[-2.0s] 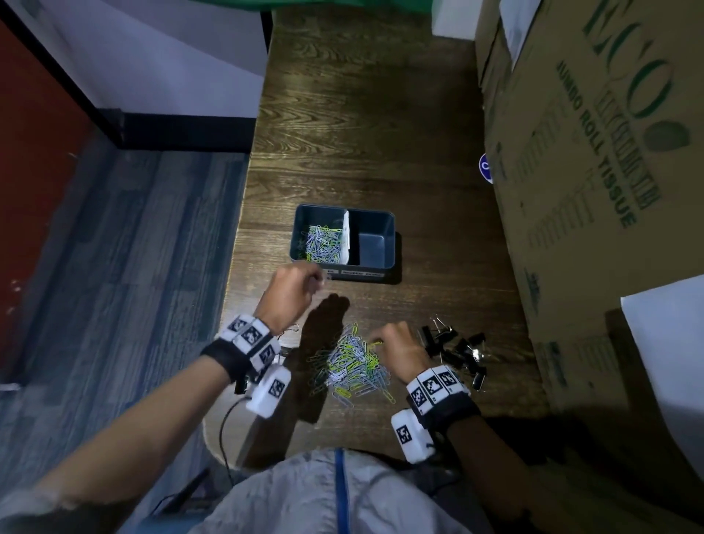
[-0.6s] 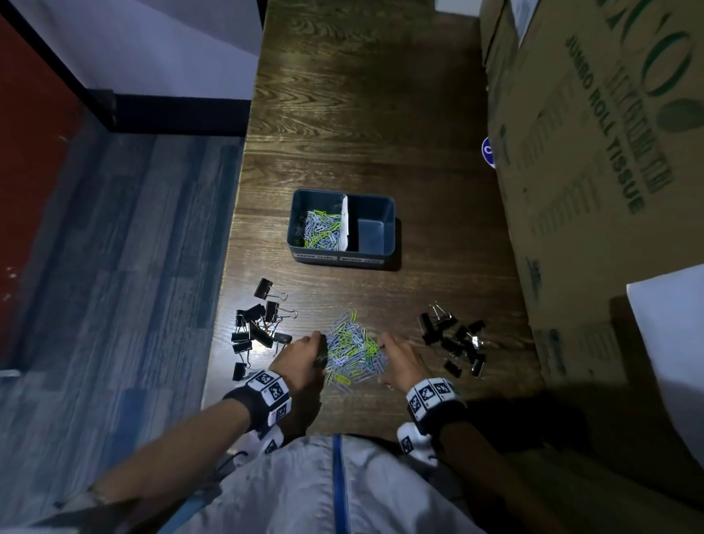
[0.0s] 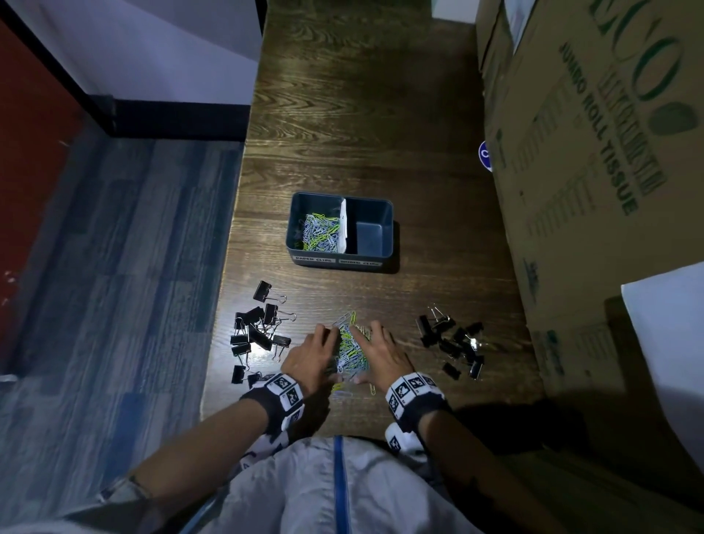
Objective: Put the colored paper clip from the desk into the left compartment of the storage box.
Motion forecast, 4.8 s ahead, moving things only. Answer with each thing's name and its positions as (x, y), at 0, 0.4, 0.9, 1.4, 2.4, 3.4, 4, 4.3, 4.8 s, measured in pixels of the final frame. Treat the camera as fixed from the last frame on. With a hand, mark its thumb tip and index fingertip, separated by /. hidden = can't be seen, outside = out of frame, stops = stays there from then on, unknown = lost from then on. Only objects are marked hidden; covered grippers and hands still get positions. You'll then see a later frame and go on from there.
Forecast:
pile of colored paper clips: (351, 352) (348, 350) (347, 350) (347, 350) (348, 366) (346, 364) (346, 364) (346, 364) (340, 370)
small bunch of paper clips: hidden hidden (323, 282) (302, 234) hidden hidden hidden hidden hidden
small bunch of paper clips: hidden hidden (373, 336) (349, 256) hidden hidden hidden hidden hidden
small bunch of paper clips: hidden hidden hidden hidden hidden (357, 318) (334, 216) hidden hidden
left hand: (340, 380)/(335, 329) (318, 353)/(330, 344) (322, 290)/(327, 289) (300, 237)/(304, 224) (321, 371)/(340, 346) (319, 242)/(324, 239) (290, 304)/(309, 297) (306, 359)/(310, 340) (318, 379)/(335, 344)
right hand: (360, 384)/(352, 328) (362, 356)/(357, 333) (374, 334)/(376, 337) (355, 256)/(355, 271) (377, 370)/(351, 344) (363, 317)/(358, 316) (327, 222)/(327, 203) (356, 289)/(351, 277) (349, 363)/(335, 338)

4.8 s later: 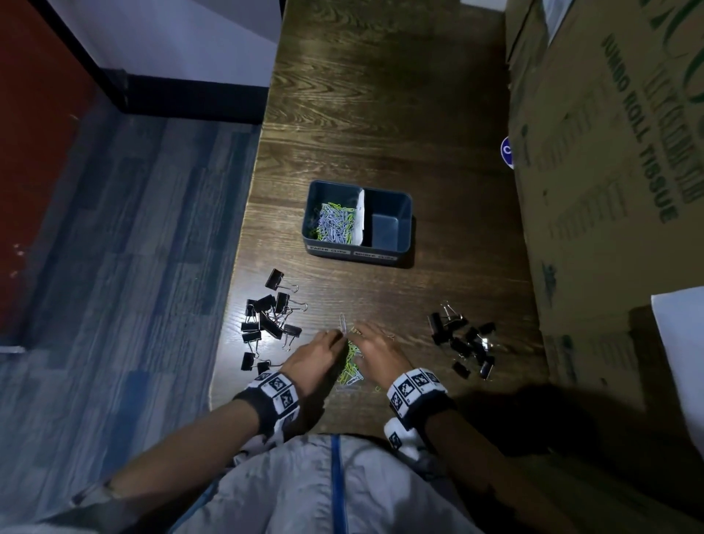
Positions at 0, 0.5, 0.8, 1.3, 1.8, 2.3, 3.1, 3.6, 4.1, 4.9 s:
pile of colored paper clips: (350, 363) (356, 353) (355, 352) (360, 350) (362, 349) (356, 351) stops
small bunch of paper clips: hidden hidden hidden hidden (340, 334) (336, 248) hidden hidden hidden hidden
small bunch of paper clips: hidden hidden hidden hidden (384, 338) (384, 314) (355, 220) hidden hidden hidden
left hand: (327, 370)/(345, 336) (334, 395)/(316, 387) (339, 366)/(338, 364) (345, 373)/(344, 337) (327, 345)/(337, 341) (334, 240)/(338, 237) (306, 319)/(320, 313) (326, 360)/(332, 340) (343, 380)/(347, 328) (341, 364)/(355, 334)
right hand: (359, 357)/(346, 331) (385, 390)/(397, 379) (366, 363)/(382, 358) (364, 374)/(370, 327) (384, 347)/(376, 334) (386, 319)/(384, 314) (351, 227)/(350, 211) (374, 363)/(363, 321) (384, 358)/(365, 315) (366, 372)/(358, 330)

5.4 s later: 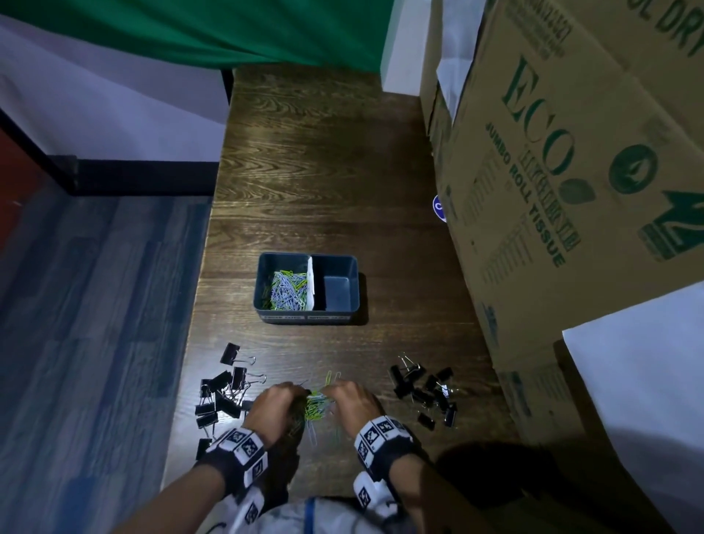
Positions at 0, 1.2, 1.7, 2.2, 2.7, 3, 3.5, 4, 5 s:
small bunch of paper clips: hidden hidden hidden hidden hidden (310, 396) (293, 352) (284, 290) hidden
small bunch of paper clips: hidden hidden hidden hidden hidden (331, 399) (343, 385) (308, 320) hidden
left hand: (292, 410)/(311, 394) (276, 344)/(281, 339) (285, 430)/(284, 401) (308, 409)/(299, 397) (312, 423)/(318, 394) (301, 416)/(315, 401) (294, 347)/(298, 343) (282, 294)/(280, 287) (308, 432)/(319, 403)
right hand: (336, 401)/(320, 390) (294, 286)/(292, 286) (332, 382)/(326, 356) (333, 423)/(329, 379) (332, 423)/(325, 387) (348, 400)/(330, 391) (347, 388)/(343, 381) (305, 322)/(303, 316) (339, 425)/(328, 394)

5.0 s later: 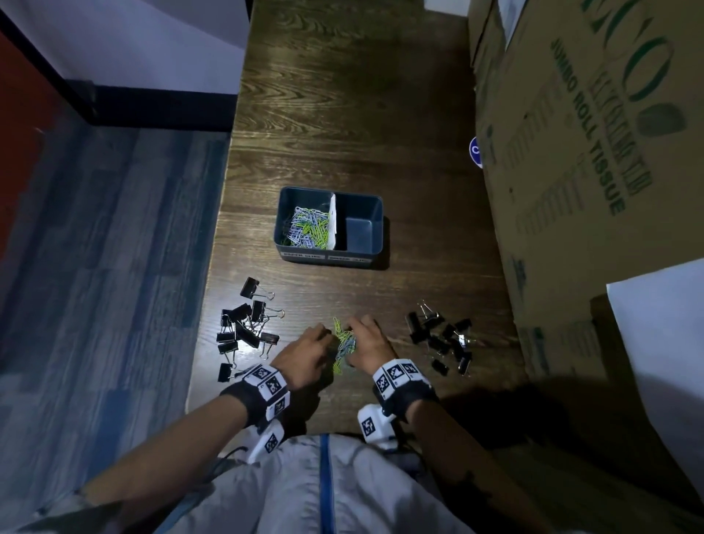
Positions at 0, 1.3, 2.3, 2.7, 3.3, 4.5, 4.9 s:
pile of colored paper clips: (343, 346) (336, 348) (329, 348) (329, 348) (331, 349) (336, 358) (336, 358)
small bunch of paper clips: hidden hidden (332, 263) (317, 231) hidden hidden hidden
small bunch of paper clips: hidden hidden hidden hidden hidden (319, 340) (307, 227)
small bunch of paper clips: hidden hidden hidden hidden hidden (354, 347) (349, 316)
left hand: (323, 367)/(335, 341) (321, 357)/(326, 344) (295, 255)/(299, 240) (296, 341)/(305, 331) (307, 363)/(310, 342) (309, 342)/(315, 341) (309, 232)/(308, 224)
right hand: (353, 363)/(345, 334) (353, 359)/(339, 337) (333, 269)/(329, 265) (324, 242)/(315, 227) (365, 362)/(344, 345) (361, 359)/(353, 354) (351, 319)/(348, 320)

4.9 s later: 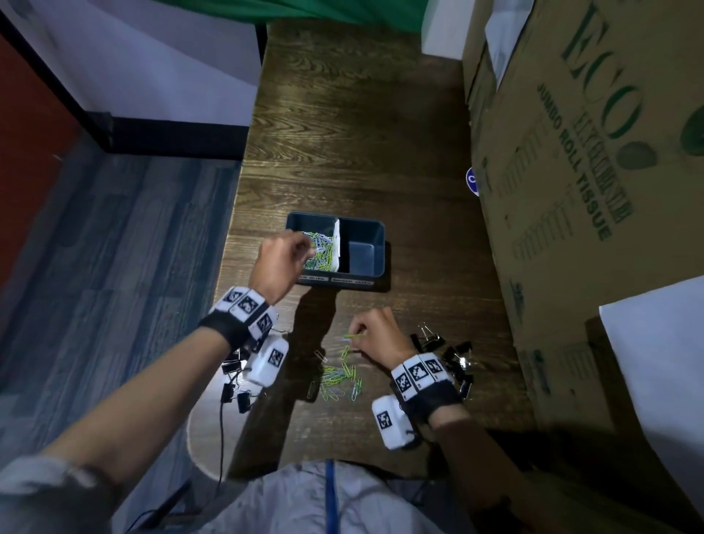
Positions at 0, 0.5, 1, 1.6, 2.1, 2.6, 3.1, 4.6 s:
small bunch of paper clips: (352, 337) (336, 248) hidden hidden hidden hidden hidden hidden
left hand: (314, 255)/(313, 247) (300, 344)/(310, 334) (320, 391)/(326, 353) (298, 393)/(304, 384) (324, 410)/(325, 357) (317, 387)/(330, 372) (318, 295)/(316, 296) (323, 377)/(330, 367)
right hand: (354, 340)/(351, 341) (336, 256)/(332, 245) (363, 384)/(341, 358) (351, 404)/(350, 377) (337, 413)/(341, 363) (355, 385)/(341, 377) (355, 361)/(352, 358) (348, 379)/(336, 364)

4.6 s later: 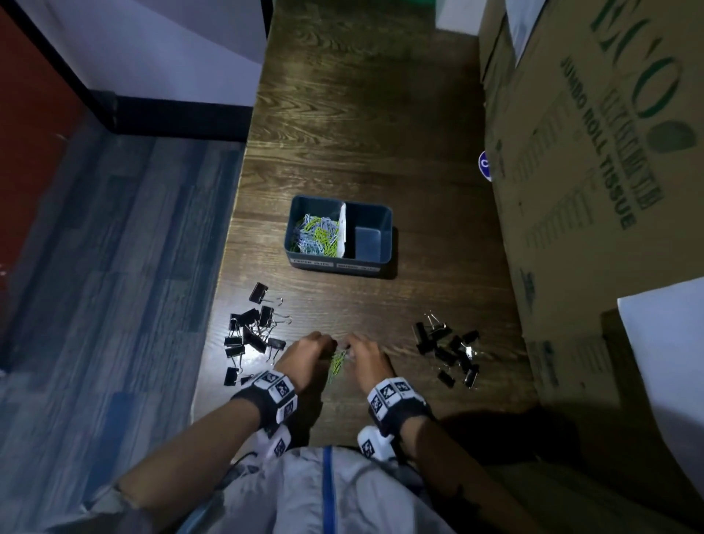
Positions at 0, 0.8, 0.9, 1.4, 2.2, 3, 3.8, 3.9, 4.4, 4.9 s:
small bunch of paper clips: hidden hidden (329, 345) (318, 228) hidden hidden hidden hidden hidden hidden
left hand: (327, 362)/(334, 353) (326, 359)/(327, 358) (320, 354)/(324, 352) (320, 231)/(315, 219) (319, 389)/(320, 378) (320, 374)/(321, 368) (336, 339)/(334, 336) (341, 366)/(343, 360) (335, 364)/(332, 364) (311, 372)/(307, 365)
right hand: (351, 365)/(340, 350) (348, 360)/(343, 351) (349, 359)/(345, 352) (350, 302)/(349, 299) (352, 360)/(344, 344) (361, 366)/(356, 367) (361, 331)/(355, 326) (350, 299)/(346, 295) (359, 300)/(351, 301) (360, 372)/(357, 367)

